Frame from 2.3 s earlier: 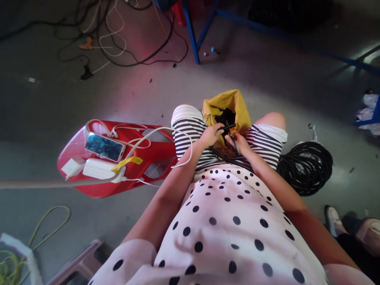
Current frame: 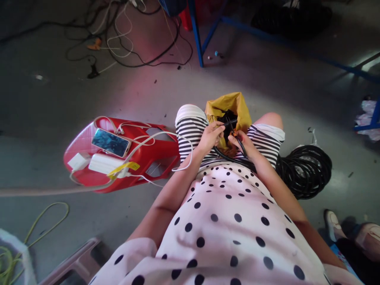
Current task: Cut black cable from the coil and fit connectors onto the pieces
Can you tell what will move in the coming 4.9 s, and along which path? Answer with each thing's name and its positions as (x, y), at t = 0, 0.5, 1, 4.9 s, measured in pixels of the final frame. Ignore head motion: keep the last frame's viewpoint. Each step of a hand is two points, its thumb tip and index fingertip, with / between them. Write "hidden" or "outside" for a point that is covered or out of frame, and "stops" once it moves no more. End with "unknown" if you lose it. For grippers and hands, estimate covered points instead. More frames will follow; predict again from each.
black cable: (227, 125) (227, 127) (229, 129) (216, 137)
black-handled scissors: (236, 136) (236, 138) hidden (242, 130)
left hand: (228, 126)/(223, 126) (226, 130)/(227, 129) (228, 133)/(228, 133) (218, 124)/(218, 127)

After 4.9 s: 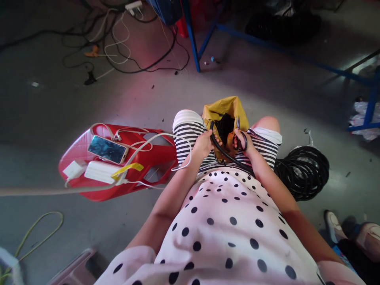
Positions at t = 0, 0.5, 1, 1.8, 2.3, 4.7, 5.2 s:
black cable: (214, 141) (225, 128) (226, 130) (227, 131) (227, 135) (229, 132) (229, 131)
black-handled scissors: (240, 133) (234, 142) (233, 141) (233, 141) (232, 140) hidden (234, 140)
left hand: (216, 128)/(216, 131) (224, 129)/(220, 131) (226, 130)/(224, 132) (229, 133)/(225, 135) stops
right hand: (234, 126)/(235, 138) (222, 142)/(230, 143) (222, 140)/(230, 143) stops

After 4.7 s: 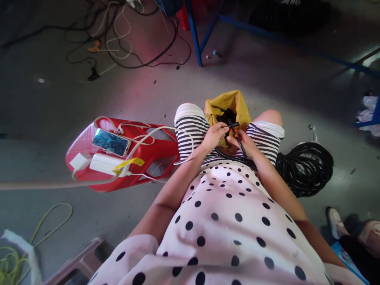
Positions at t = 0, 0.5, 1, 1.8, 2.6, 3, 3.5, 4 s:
black cable: (230, 126) (230, 125) (229, 124) (217, 131) (226, 127) stops
left hand: (232, 127)/(227, 129) (231, 125)/(225, 128) (231, 126)/(224, 129) (223, 121)/(221, 122) (228, 125)/(221, 131) (232, 128)/(225, 133) (232, 128)/(226, 133) (232, 126)/(227, 131)

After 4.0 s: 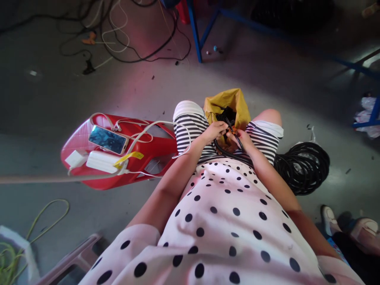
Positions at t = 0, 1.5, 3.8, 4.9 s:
black-handled scissors: hidden (238, 130) (249, 141) (246, 140)
left hand: (231, 125)/(226, 129) (232, 118)/(230, 122) (225, 119)/(227, 125) (222, 122)/(223, 127)

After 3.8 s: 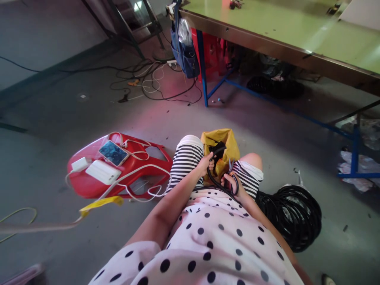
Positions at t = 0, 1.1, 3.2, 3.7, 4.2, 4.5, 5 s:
black cable: (213, 158) (212, 155) (205, 159) (204, 159) (204, 158) (209, 157) (211, 154)
black-handled scissors: (232, 174) (228, 173) (220, 174) (220, 170) (219, 170) (219, 171) (224, 165)
left hand: (214, 151)/(215, 157) (211, 154)/(210, 158) (208, 155)/(204, 161) (206, 156)/(203, 162) (207, 156)/(201, 161) (211, 156)/(204, 160) (213, 155)/(208, 156)
right hand: (223, 174)/(226, 177) (218, 172)/(227, 175) (209, 169)/(220, 174) (210, 164)/(219, 171) (209, 165)/(219, 171) (208, 169)/(220, 172) (214, 162)/(222, 168)

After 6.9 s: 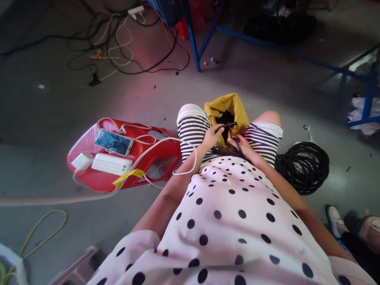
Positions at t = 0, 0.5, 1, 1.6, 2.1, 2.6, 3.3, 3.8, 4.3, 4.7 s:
left hand: (223, 128)/(225, 127) (223, 132)/(227, 130) (222, 132)/(227, 131) (222, 131)/(227, 129) (220, 123)/(222, 122) (220, 122)/(217, 126) (224, 127)/(222, 129) (225, 127)/(222, 130) (227, 134)/(225, 135) (224, 129)/(225, 130)

